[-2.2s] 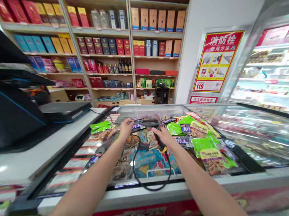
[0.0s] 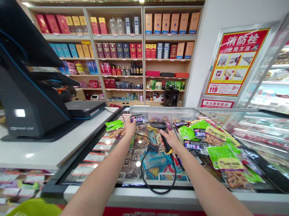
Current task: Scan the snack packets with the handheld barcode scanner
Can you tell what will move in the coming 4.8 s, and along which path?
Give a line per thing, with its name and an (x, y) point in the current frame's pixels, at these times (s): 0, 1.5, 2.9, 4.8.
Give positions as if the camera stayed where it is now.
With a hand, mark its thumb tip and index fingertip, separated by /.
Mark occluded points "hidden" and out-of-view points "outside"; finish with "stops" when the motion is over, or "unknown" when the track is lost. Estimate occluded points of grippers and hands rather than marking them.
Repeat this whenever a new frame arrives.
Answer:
black and yellow barcode scanner: (161, 131) (184, 130) (163, 132) (156, 136)
purple and black snack packet: (138, 120) (171, 133) (181, 124) (181, 124)
green snack packet: (114, 124) (114, 124) (118, 123) (139, 124)
left hand: (135, 120)/(135, 120) (170, 131)/(169, 130) (120, 126)/(118, 124) (134, 121)/(133, 124)
right hand: (159, 130)/(161, 135) (180, 128)/(181, 133) (160, 130)/(163, 136) (154, 137)/(156, 141)

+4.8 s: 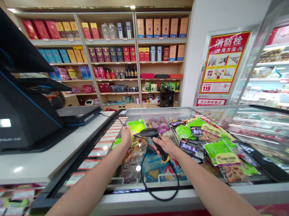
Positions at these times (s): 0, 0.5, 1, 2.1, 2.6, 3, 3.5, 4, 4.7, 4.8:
black and yellow barcode scanner: (153, 137) (159, 132) (193, 125) (159, 128) (155, 133) (153, 134) (152, 136) (152, 136) (197, 125) (200, 127)
green snack packet: (136, 127) (143, 125) (185, 128) (186, 136) stops
green snack packet: (117, 143) (117, 143) (117, 143) (124, 141) (127, 138) (136, 122) (136, 122) (137, 123) (190, 130) (194, 133)
left hand: (130, 124)/(129, 127) (137, 123)/(136, 125) (179, 123)/(177, 125) (118, 147)/(118, 140) (124, 135)/(121, 135) (132, 122)/(131, 120) (132, 123)/(132, 122) (132, 123)/(133, 121) (185, 125)/(185, 125) (188, 127)/(187, 126)
right hand: (151, 138)/(154, 142) (155, 132)/(158, 138) (189, 124)/(191, 128) (155, 126)/(158, 131) (152, 131)/(154, 135) (150, 133)/(154, 138) (148, 137)/(152, 142) (148, 136)/(152, 140) (192, 125)/(195, 130) (195, 125)/(198, 131)

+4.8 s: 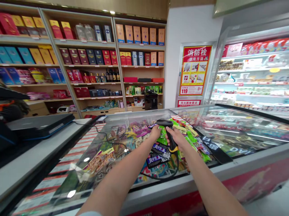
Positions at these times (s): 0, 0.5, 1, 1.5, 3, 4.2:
black and yellow barcode scanner: (168, 128) (155, 132) (123, 138) (128, 140) (173, 130) (131, 136)
green snack packet: (163, 134) (160, 145) stops
yellow-topped snack packet: (95, 161) (95, 161) (94, 152) (108, 136) (160, 130) (152, 137)
yellow-topped snack packet: (107, 157) (107, 157) (107, 157) (107, 157) (107, 157) (110, 130)
left hand: (163, 129)/(163, 128) (138, 135)/(135, 135) (96, 160)/(95, 155) (111, 135)/(110, 136) (161, 130)/(159, 125) (117, 131)/(113, 130)
right hand: (163, 128)/(167, 132) (152, 131)/(154, 135) (120, 137)/(124, 142) (123, 141)/(128, 145) (169, 129)/(172, 133) (126, 136)/(131, 139)

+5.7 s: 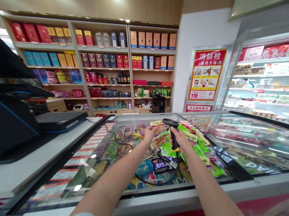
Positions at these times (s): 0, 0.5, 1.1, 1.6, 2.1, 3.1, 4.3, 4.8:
black and yellow barcode scanner: (173, 128) (183, 134) (205, 133) (207, 136) (204, 162) (204, 167) (183, 150) (175, 122)
green snack packet: (168, 150) (168, 150) (168, 150) (168, 150) (168, 150) (171, 148) (162, 156) (162, 156)
yellow-topped snack packet: hidden (159, 144) (159, 144) (159, 144) (159, 144) (159, 144) (168, 143) (150, 125)
right hand: (169, 127)/(171, 132) (178, 133)/(182, 138) (200, 132)/(201, 135) (202, 135)/(203, 138) (200, 161)/(199, 164) (201, 168)/(199, 173) (180, 148)/(180, 154) (172, 120)/(172, 125)

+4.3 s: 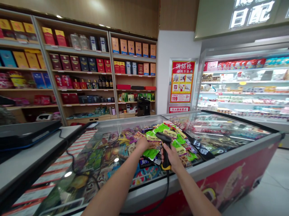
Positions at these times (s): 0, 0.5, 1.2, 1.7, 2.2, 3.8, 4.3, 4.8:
black and yellow barcode scanner: (165, 145) (157, 121) (149, 131) (148, 132) (149, 132) (102, 148) (103, 146) (147, 135)
yellow-topped snack packet: (154, 142) (136, 128) (135, 127) (134, 127) (134, 128) (54, 157) (54, 162) (53, 167)
left hand: (153, 144)/(150, 141) (134, 126)/(134, 126) (133, 126)/(133, 125) (132, 126)/(133, 127) (132, 127)/(132, 127) (50, 157)/(52, 159) (58, 158)/(54, 152) (140, 146)/(134, 150)
right hand: (163, 143)/(163, 149) (155, 119)/(156, 124) (146, 131)/(150, 135) (145, 133)/(150, 137) (146, 133)/(149, 136) (97, 145)/(100, 151) (97, 145)/(101, 150) (144, 133)/(146, 139)

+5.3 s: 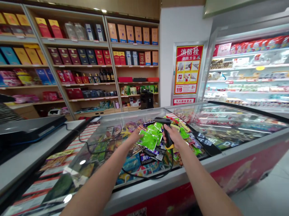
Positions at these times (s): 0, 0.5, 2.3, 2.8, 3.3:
black and yellow barcode scanner: (166, 127) (151, 130) (83, 150) (101, 139) (150, 125)
green snack packet: (155, 131) (155, 131) (155, 131) (155, 131) (147, 131)
green snack packet: (148, 140) hidden (64, 151) (61, 157) (61, 157)
right hand: (162, 124)/(163, 128) (147, 132)/(151, 135) (77, 150)/(82, 154) (95, 139)/(101, 143) (146, 125)/(149, 130)

